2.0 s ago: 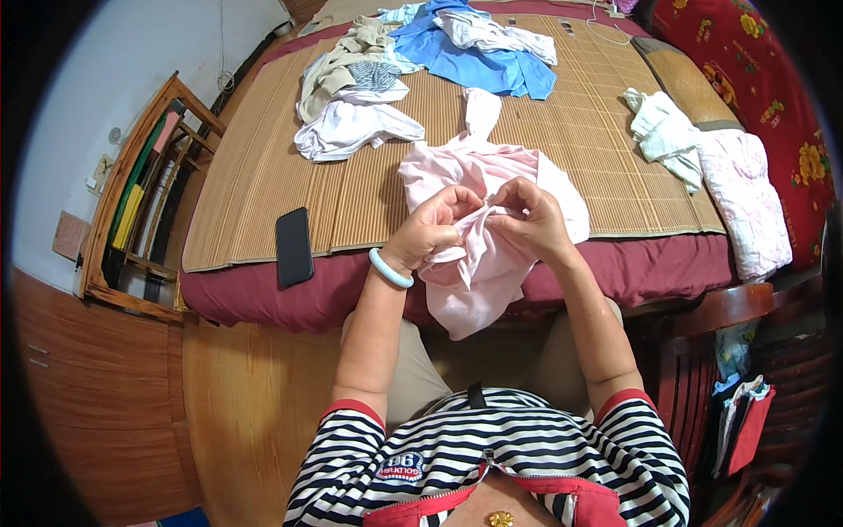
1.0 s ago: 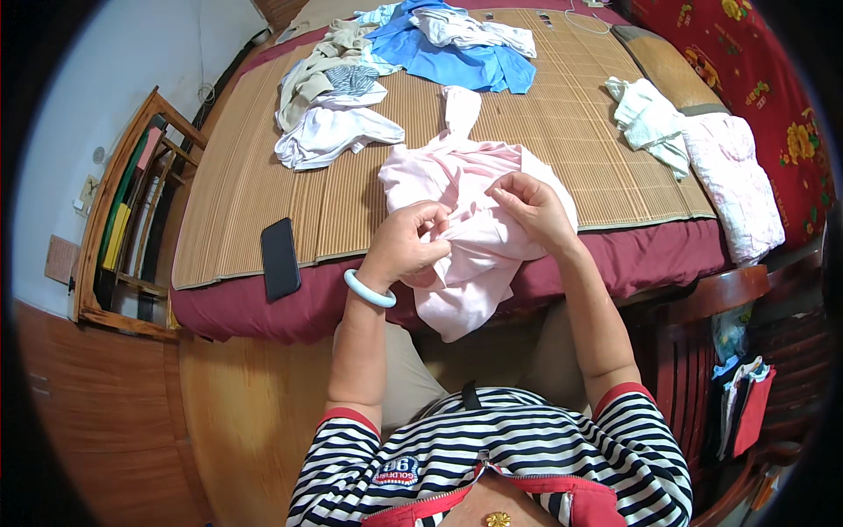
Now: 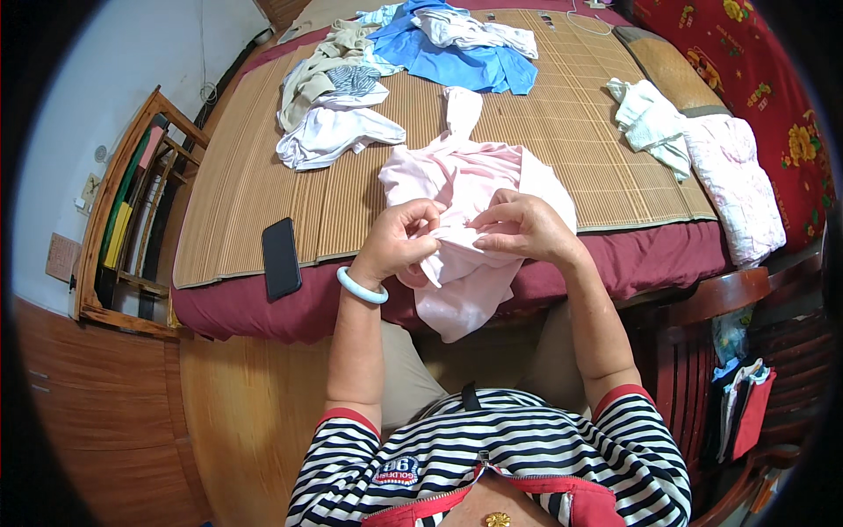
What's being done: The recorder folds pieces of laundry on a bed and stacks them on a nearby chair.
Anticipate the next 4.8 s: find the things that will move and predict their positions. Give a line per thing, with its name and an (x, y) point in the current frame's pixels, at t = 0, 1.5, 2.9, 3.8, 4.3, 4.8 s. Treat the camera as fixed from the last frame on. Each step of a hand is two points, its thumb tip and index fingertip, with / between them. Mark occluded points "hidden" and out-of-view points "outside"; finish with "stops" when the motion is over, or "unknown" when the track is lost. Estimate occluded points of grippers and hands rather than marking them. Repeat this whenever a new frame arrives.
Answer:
left hand: (432, 245)/(428, 239) (428, 241)/(423, 232) (441, 233)/(443, 200) (404, 197)/(382, 168) (470, 241)/(460, 227) (492, 309)/(496, 296)
right hand: (483, 247)/(479, 225) (489, 233)/(491, 217) (514, 178)/(509, 173) (491, 204)/(488, 189) (479, 230)/(477, 213) (448, 181)/(458, 186)

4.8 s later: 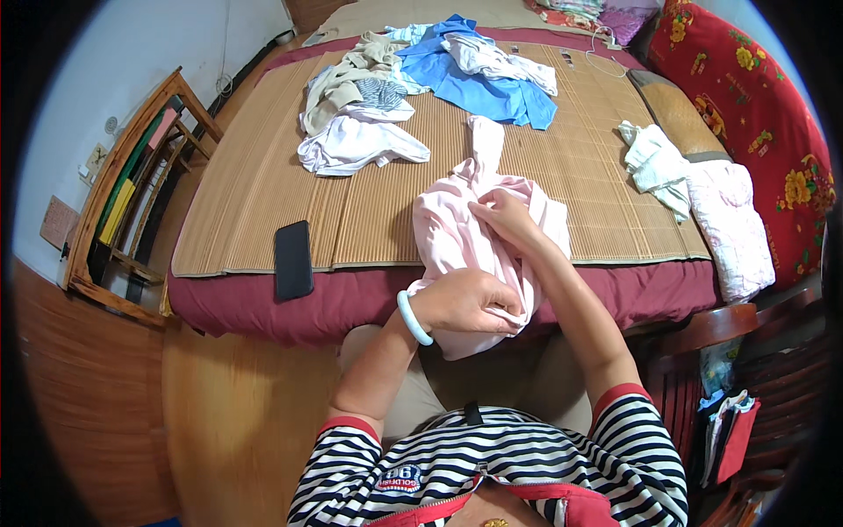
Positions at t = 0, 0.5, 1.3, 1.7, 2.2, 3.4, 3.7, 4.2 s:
pale pink long-sleeved garment: (478, 241) (468, 243) (461, 226) (483, 248) (486, 258) (468, 244) (472, 246) (483, 248)
left hand: (510, 328)/(514, 316) (380, 258)/(382, 249) (338, 229)/(347, 230) (347, 190)/(350, 193) (343, 192)/(342, 200) (354, 196)/(355, 205) stops
right hand: (472, 203)/(480, 210) (537, 126)/(534, 124) (559, 157)/(566, 132) (604, 200)/(605, 192) (614, 248)/(616, 240) (610, 189)/(616, 193) (612, 216)/(614, 218) (623, 241)/(626, 240)

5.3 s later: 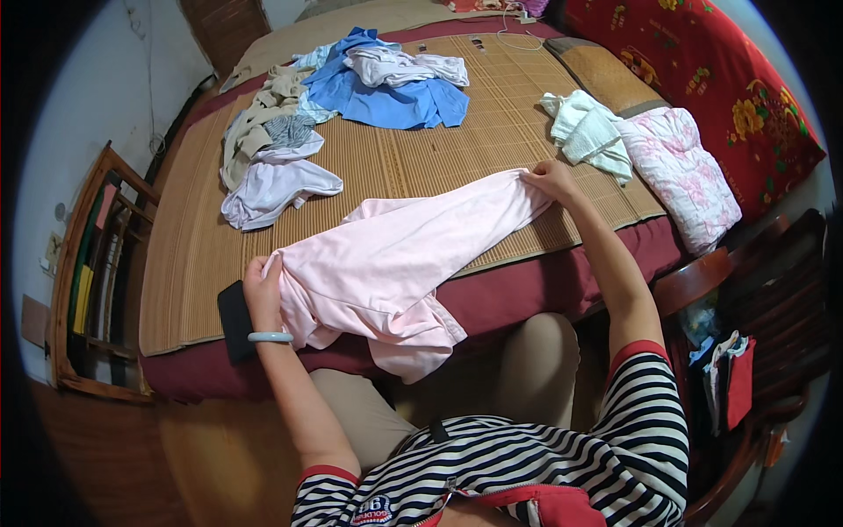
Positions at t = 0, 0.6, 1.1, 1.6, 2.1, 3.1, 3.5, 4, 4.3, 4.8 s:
pale pink long-sleeved garment: (389, 257) (390, 260) (395, 261) (400, 243) (415, 262) (320, 312) (351, 280) (362, 202) (405, 100) (434, 328)
left hand: (277, 255)/(277, 265) (280, 256)/(280, 265) (289, 248)/(288, 252) (284, 240)/(281, 238) (318, 226)/(297, 214) (106, 50)/(122, 32) unknown
right hand: (523, 175)/(535, 176) (522, 178)/(537, 177) (536, 149)/(542, 149) (606, 132)/(598, 132) (576, 94)/(577, 94) (431, 326)/(442, 301) (417, 319)/(411, 307) (516, 160)/(524, 146) (607, 25)/(609, 24) (671, 248)/(673, 243)

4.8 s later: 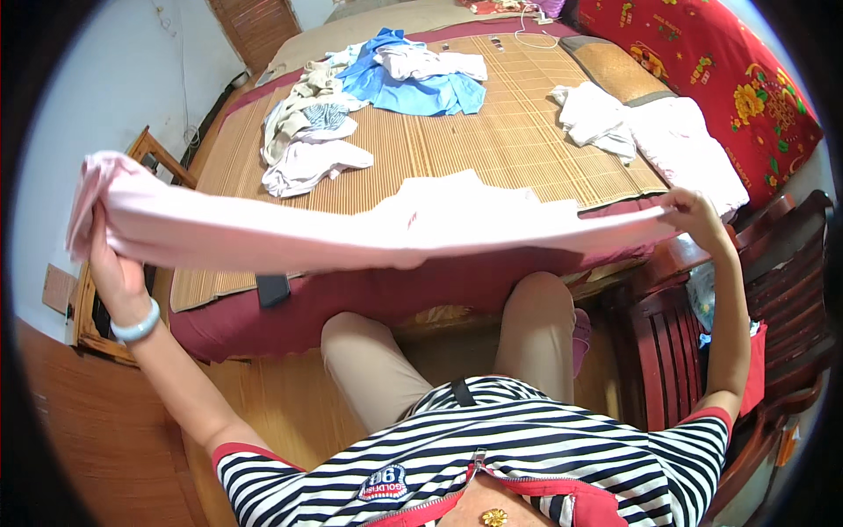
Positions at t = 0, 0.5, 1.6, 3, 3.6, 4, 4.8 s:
pale pink long-sleeved garment: (435, 224) (413, 267) (436, 273) (466, 266) (463, 267) (459, 263) (445, 233)
left hand: (94, 199)/(100, 175) (136, 375)/(133, 351) (172, 371)/(169, 352) (172, 363)/(170, 347) (172, 359)/(172, 344) (176, 355)/(175, 339) (48, 173)/(58, 154)
right hand: (664, 211)/(666, 206) (533, 184)/(533, 176) (636, 261)/(636, 253) (618, 292)/(620, 286) (590, 278)/(593, 268) (585, 279)/(587, 275) (661, 97)/(659, 98)

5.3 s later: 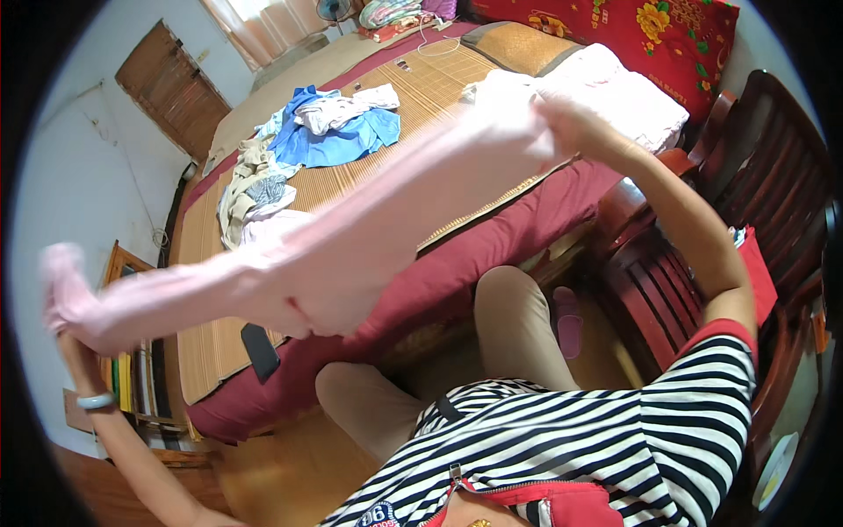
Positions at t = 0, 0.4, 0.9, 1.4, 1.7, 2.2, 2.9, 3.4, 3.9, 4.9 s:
pale pink long-sleeved garment: (362, 237) (373, 173) (437, 286) (323, 170) (291, 167) (376, 229) (385, 227) (398, 234) (386, 231) (381, 237)
left hand: (70, 285)/(68, 268) (44, 274)/(46, 262) (75, 239)/(77, 213) (86, 130)/(87, 132) (95, 256)/(95, 240) (355, 417)/(360, 411) (453, 353)/(462, 339) (330, 211)/(331, 199) (308, 229)/(296, 230) (329, 249)/(304, 236)
right hand: (567, 121)/(557, 117) (583, 69)/(585, 70) (603, 65)/(601, 69) (478, 5)/(483, 12) (485, 81)/(490, 84) (527, 175)/(533, 172) (543, 179)/(547, 175) (483, 135)/(489, 136) (494, 121)/(506, 122) (440, 179)/(446, 158)

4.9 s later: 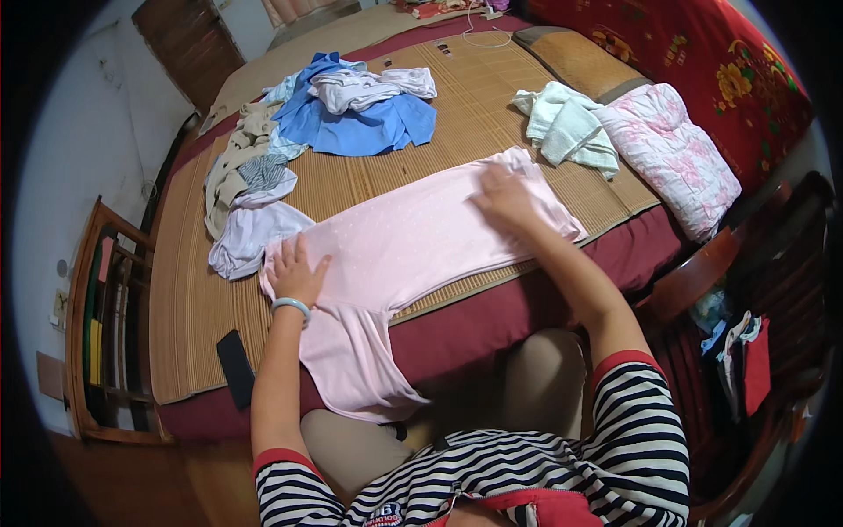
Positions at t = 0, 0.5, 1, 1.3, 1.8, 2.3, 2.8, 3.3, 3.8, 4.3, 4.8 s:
pale pink long-sleeved garment: (389, 253) (375, 261) (377, 266) (383, 260) (395, 258) (381, 266) (368, 276) (368, 276) (368, 276) (368, 276) (375, 270)
left hand: (327, 259)/(298, 238) (336, 250)/(304, 233) (353, 265)/(330, 241) (329, 277)/(301, 259) (357, 281)/(329, 260) (356, 286)/(333, 261) (246, 347)/(219, 343) (251, 348)/(217, 343) (251, 343)/(215, 344) (374, 262)/(351, 237) (368, 262)/(341, 245)
right hand: (471, 200)/(481, 173) (519, 186)/(530, 161) (524, 183)/(534, 159) (526, 183)/(535, 159) (521, 175)/(531, 155) (433, 226)/(434, 198) (449, 213)/(452, 186) (452, 214)/(454, 188) (448, 214)/(452, 188) (450, 210)/(453, 184) (413, 242)/(408, 213)

